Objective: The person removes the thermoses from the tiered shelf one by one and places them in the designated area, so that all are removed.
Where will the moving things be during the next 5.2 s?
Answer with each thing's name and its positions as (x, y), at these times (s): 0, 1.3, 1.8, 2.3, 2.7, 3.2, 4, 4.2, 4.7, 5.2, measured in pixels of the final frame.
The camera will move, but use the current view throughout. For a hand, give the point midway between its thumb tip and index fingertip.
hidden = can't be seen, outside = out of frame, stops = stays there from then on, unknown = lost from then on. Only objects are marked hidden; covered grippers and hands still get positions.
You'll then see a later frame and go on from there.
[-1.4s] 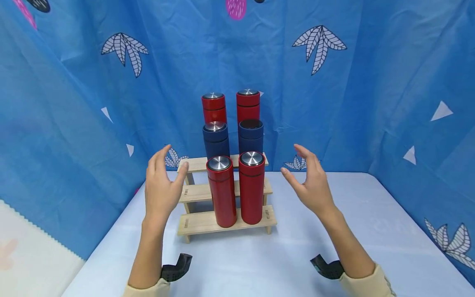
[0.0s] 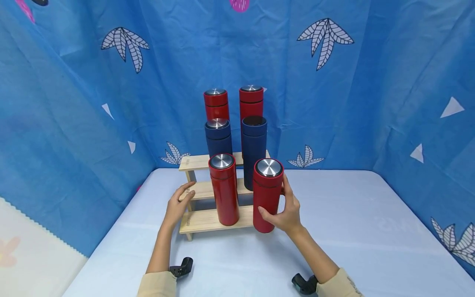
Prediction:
red thermos with silver lid: (267, 196) (292, 163) stops
red thermos with silver lid: (225, 191) (225, 191) (225, 191) (225, 191) (225, 190) (224, 195) (315, 148) (322, 149) (321, 166) (318, 167)
right hand: (272, 191) (295, 158) (294, 162) (283, 163) (234, 185) (224, 196) (318, 153) (323, 153) (325, 164) (321, 166)

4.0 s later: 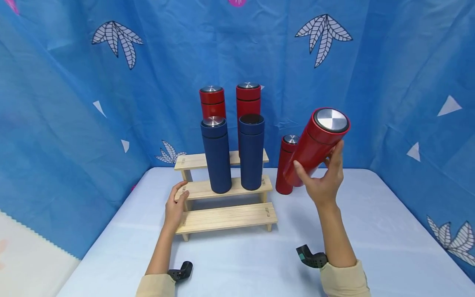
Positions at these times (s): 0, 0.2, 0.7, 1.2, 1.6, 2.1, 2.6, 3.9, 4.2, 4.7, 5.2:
red thermos with silver lid: (313, 148) (320, 148) (319, 165) (316, 166) stops
navy thermos with black lid: (251, 152) (251, 152) (251, 152) (251, 152) (251, 152) (251, 152) (251, 153) (359, 149) (351, 160) (345, 167) (344, 167)
right hand: (316, 152) (322, 152) (323, 163) (318, 165) (318, 166) (310, 158) (255, 151) (361, 149) (356, 159) (350, 166) (351, 166)

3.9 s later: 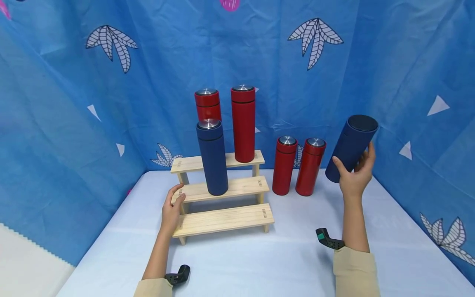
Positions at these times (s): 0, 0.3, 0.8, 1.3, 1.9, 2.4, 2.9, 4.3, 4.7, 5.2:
navy thermos with black lid: (351, 148) (344, 159) (338, 166) (338, 167) (338, 167) (340, 163) stops
navy thermos with silver lid: (213, 158) (213, 158) (213, 158) (213, 158) (213, 158) (213, 158) (213, 158) (250, 172) (308, 172) (342, 188)
right hand: (354, 149) (349, 159) (344, 165) (345, 166) (345, 167) (354, 150) (275, 148) (255, 171) (314, 172) (350, 184)

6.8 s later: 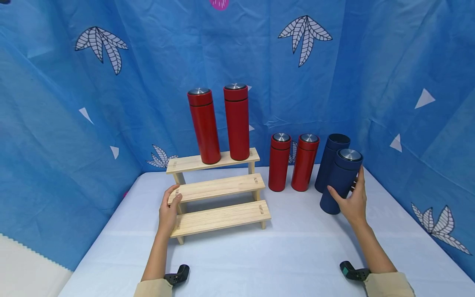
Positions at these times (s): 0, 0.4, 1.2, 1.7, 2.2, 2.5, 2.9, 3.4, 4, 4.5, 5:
red thermos with silver lid: (237, 122) (237, 122) (237, 122) (237, 122) (237, 122) (237, 123) (240, 125) (264, 146) (307, 167) (311, 179) (310, 179)
right hand: (348, 179) (348, 178) (350, 171) (292, 168) (251, 119) (240, 112) (243, 119) (268, 146) (312, 168) (317, 177) (316, 178)

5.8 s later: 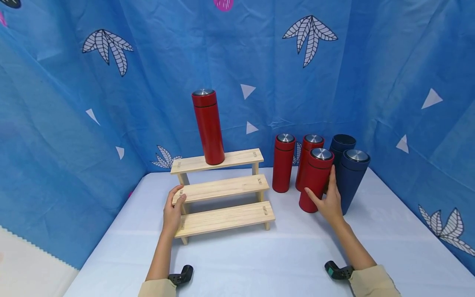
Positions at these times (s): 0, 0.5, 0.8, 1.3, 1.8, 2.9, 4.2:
red thermos with silver lid: (209, 127) (209, 127) (209, 127) (209, 127) (209, 127) (275, 157) (286, 181)
right hand: (321, 180) (320, 175) (286, 177) (229, 156) (210, 117) (276, 160) (290, 178)

